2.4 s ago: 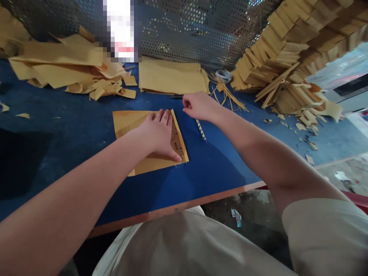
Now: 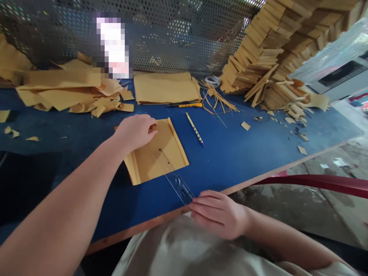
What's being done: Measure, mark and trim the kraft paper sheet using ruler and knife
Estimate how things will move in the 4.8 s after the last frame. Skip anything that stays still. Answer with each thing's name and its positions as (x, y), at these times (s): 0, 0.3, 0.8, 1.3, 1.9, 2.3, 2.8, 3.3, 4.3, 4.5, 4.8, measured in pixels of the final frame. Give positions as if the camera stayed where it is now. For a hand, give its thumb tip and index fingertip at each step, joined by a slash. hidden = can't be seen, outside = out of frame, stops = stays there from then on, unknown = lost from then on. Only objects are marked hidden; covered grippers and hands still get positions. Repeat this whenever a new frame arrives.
clear plastic ruler: (172, 176) (196, 140) (174, 137) (187, 133) (177, 138) (173, 137) (171, 142) (171, 143) (172, 147) stops
yellow and black utility knife: (188, 105) (188, 105) (188, 105) (188, 105) (188, 105) (188, 105) (188, 105) (188, 105) (188, 105) (181, 105) (186, 90)
left hand: (155, 130)/(155, 129) (156, 131)/(160, 118) (155, 135)/(170, 128) (160, 134)/(171, 121) (161, 136)/(175, 127) (161, 136)/(170, 128) (168, 142)/(169, 131) (173, 150)/(170, 131) (174, 153)/(171, 137) stops
right hand: (198, 217)/(195, 219) (217, 171)/(217, 181) (183, 165)/(183, 169) (200, 155)/(195, 161) (188, 163)/(183, 159) (184, 165)/(177, 161) (178, 170)/(173, 168) (180, 172)/(175, 171) (192, 105)/(186, 103) (190, 106)/(184, 103) (192, 100)/(190, 94)

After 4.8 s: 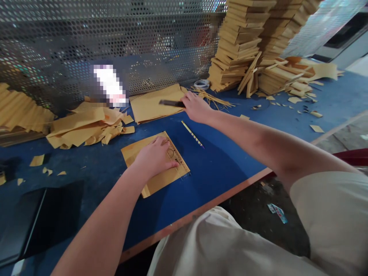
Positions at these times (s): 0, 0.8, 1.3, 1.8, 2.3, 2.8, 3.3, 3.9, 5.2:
clear plastic ruler: (174, 157) (175, 157) (176, 157) (175, 157) (174, 157) (173, 159) (173, 159) (173, 159) (165, 159)
yellow and black utility knife: (175, 103) (167, 120) (166, 108) (171, 125) (183, 153) (188, 131) (185, 124) (190, 116) (195, 120)
left hand: (177, 163)/(172, 147) (178, 164)/(171, 148) (177, 164)/(170, 145) (177, 164)/(169, 147) (174, 162)/(170, 144) (174, 167)/(166, 149) (174, 167)/(166, 150) (174, 166)/(167, 148) (168, 166)/(164, 148)
right hand: (184, 109)/(181, 104) (166, 131)/(171, 127) (163, 120)/(167, 116) (170, 135)/(174, 131) (186, 164)/(185, 157) (194, 137)/(193, 132) (188, 128)/(190, 121) (191, 120)/(191, 117) (186, 165)/(178, 156)

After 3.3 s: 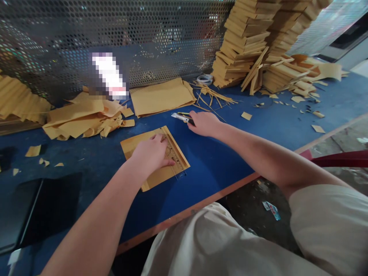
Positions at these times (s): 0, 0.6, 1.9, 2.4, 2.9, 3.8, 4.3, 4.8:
clear plastic ruler: (173, 154) (173, 154) (165, 154) (172, 152) stops
yellow and black utility knife: (186, 119) (192, 111) (194, 115) stops
right hand: (189, 124)/(191, 117) (193, 116)/(193, 113) (185, 160)/(178, 151) (179, 163)/(175, 150) (178, 167)/(170, 147) (179, 166)/(171, 148) (178, 166)/(171, 148) (177, 161)/(172, 147)

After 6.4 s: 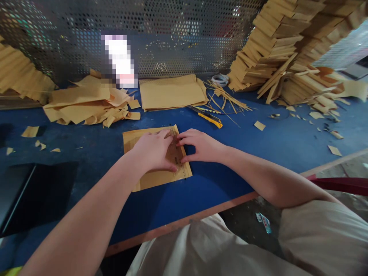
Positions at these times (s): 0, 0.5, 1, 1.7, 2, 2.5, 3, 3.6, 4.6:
clear plastic ruler: (176, 155) (176, 155) (177, 156) (176, 155) (175, 155) (177, 156) (176, 155) (174, 160) (182, 151)
left hand: (177, 170)/(174, 140) (177, 170)/(172, 142) (177, 171)/(173, 141) (176, 171)/(173, 142) (176, 170)/(173, 143) (177, 171)/(172, 140) (173, 167)/(170, 144) (173, 173)/(168, 155) (173, 149)/(173, 127)
right hand: (181, 163)/(177, 149) (183, 132)/(187, 132) (176, 127)/(180, 132) (178, 136)/(183, 140) (181, 145)/(187, 150) (175, 130)/(179, 135) (189, 170)/(197, 176) (181, 214)/(179, 192) (188, 176)/(188, 170)

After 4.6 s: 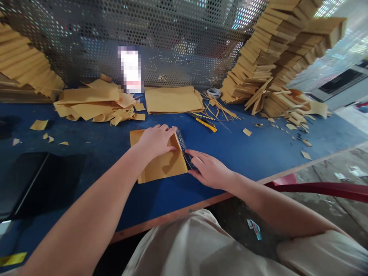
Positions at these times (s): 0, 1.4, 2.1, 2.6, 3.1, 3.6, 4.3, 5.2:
clear plastic ruler: (183, 149) (176, 154) (174, 154) (174, 154) (174, 154) (175, 154) (172, 155) (170, 158)
yellow and black utility knife: (204, 123) (204, 123) (202, 119) (186, 135) (180, 110) (181, 123) (195, 131) (198, 124)
left hand: (174, 147)/(175, 128) (179, 170)/(172, 135) (176, 172)/(173, 135) (175, 173)/(171, 135) (174, 173)/(171, 135) (175, 174)/(170, 134) (175, 176)/(170, 136) (171, 177)/(169, 136)
right hand: (188, 170)/(188, 166) (188, 150)/(185, 147) (206, 127)/(203, 117) (180, 149)/(183, 137) (172, 120)/(178, 112) (175, 135)/(182, 126) (193, 138)/(191, 129) (178, 161)/(170, 144)

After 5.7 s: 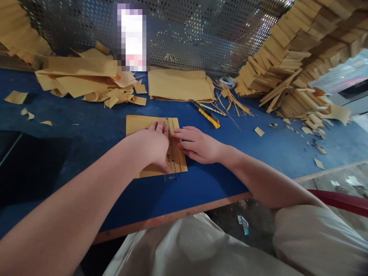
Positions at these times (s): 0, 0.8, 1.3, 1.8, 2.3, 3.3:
clear plastic ruler: (168, 152) (173, 148) (176, 148) stops
left hand: (168, 174)/(170, 127) (172, 170)/(171, 125) (174, 168)/(174, 127) stops
right hand: (185, 151)/(176, 152) (182, 151)/(185, 147) (180, 155)/(177, 143) (181, 155)/(178, 143) (181, 155)/(177, 143) (185, 130)/(189, 132)

